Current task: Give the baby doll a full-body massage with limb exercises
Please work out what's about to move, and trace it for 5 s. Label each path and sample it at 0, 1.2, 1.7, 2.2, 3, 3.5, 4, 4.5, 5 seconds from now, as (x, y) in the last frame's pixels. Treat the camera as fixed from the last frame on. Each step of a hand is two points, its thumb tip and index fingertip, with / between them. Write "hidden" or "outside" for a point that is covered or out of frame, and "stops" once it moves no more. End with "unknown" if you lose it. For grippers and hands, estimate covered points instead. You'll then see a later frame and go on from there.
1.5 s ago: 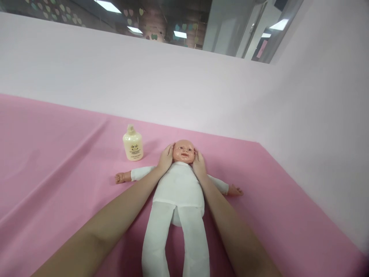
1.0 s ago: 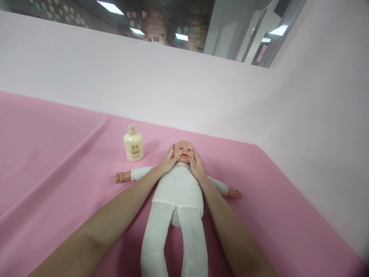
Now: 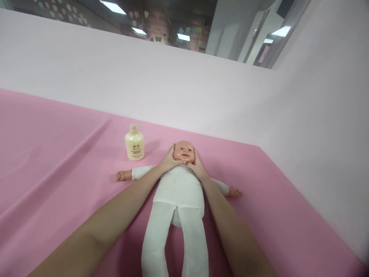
left hand: (186, 160)/(173, 142) (184, 157)/(173, 142) (182, 154)/(174, 142) (183, 154)/(173, 141) (177, 161)/(174, 143) (178, 155)/(174, 143) (180, 160)/(175, 142) (178, 159)/(175, 143) (178, 162)/(174, 142)
right hand: (184, 161)/(195, 147) (194, 151)/(194, 145) (190, 153)/(194, 146) (189, 152)/(194, 146) (189, 161)/(193, 147) stops

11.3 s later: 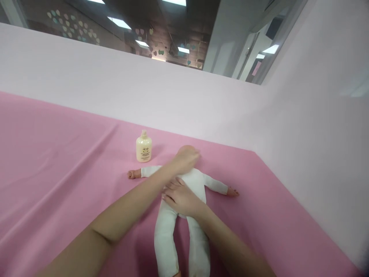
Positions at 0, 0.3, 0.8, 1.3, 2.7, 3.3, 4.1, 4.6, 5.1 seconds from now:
left hand: (193, 157)/(198, 157) (200, 181)/(204, 179) (188, 178)/(193, 171) (186, 198)/(191, 197) (166, 169)/(165, 166) (173, 173)/(175, 166) (200, 205)/(203, 190) (189, 180)/(191, 171) (190, 190)/(195, 194)
right hand: (164, 196)/(158, 193) (170, 199)/(163, 198) (187, 197)/(180, 188) (175, 180)/(168, 179) (208, 179)/(208, 174) (164, 216)/(158, 202) (199, 180)/(197, 171) (192, 181)/(193, 169) (186, 191)/(177, 180)

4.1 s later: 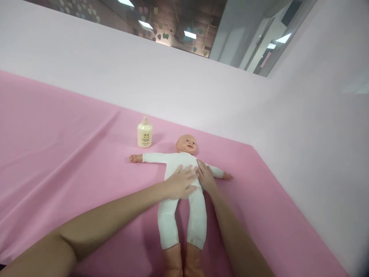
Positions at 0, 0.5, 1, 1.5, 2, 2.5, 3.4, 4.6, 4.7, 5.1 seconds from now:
left hand: (196, 188)/(200, 176) (187, 166)/(190, 158) (188, 175)/(192, 179) (185, 165)/(191, 162) (185, 164)/(189, 157) (186, 176)/(193, 173) (179, 161)/(182, 154) (150, 148)/(142, 142) (148, 147)/(139, 141) (147, 145)/(144, 143)
right hand: (197, 167)/(196, 159) (190, 167)/(192, 157) (185, 175)/(176, 165) (186, 168)/(189, 159) (183, 172)/(183, 160) (180, 175)/(175, 166) (190, 166)/(194, 157) (217, 167)/(225, 166) (220, 167)/(228, 165) (223, 165)/(228, 164)

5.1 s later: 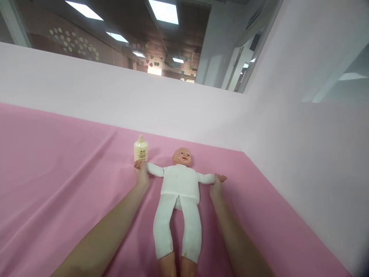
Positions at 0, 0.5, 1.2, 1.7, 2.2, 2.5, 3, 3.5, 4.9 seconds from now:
left hand: (143, 161)/(140, 159) (153, 161)/(145, 155) (165, 173)/(172, 163) (164, 166)/(161, 154) (157, 163)/(150, 155) (165, 167)/(163, 154) (167, 170)/(170, 159) (152, 163)/(149, 160) (152, 163)/(148, 159)

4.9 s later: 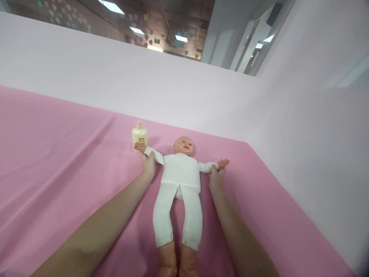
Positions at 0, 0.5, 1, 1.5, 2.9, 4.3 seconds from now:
left hand: (153, 151)/(148, 147) (168, 158)/(171, 148) (166, 156)/(165, 144) (154, 151)/(150, 146) (158, 151)/(155, 146) (156, 151)/(153, 146)
right hand: (214, 164)/(225, 157) (201, 167)/(200, 155) (204, 163)/(211, 152) (213, 163)/(222, 156) (212, 163)/(221, 154) unknown

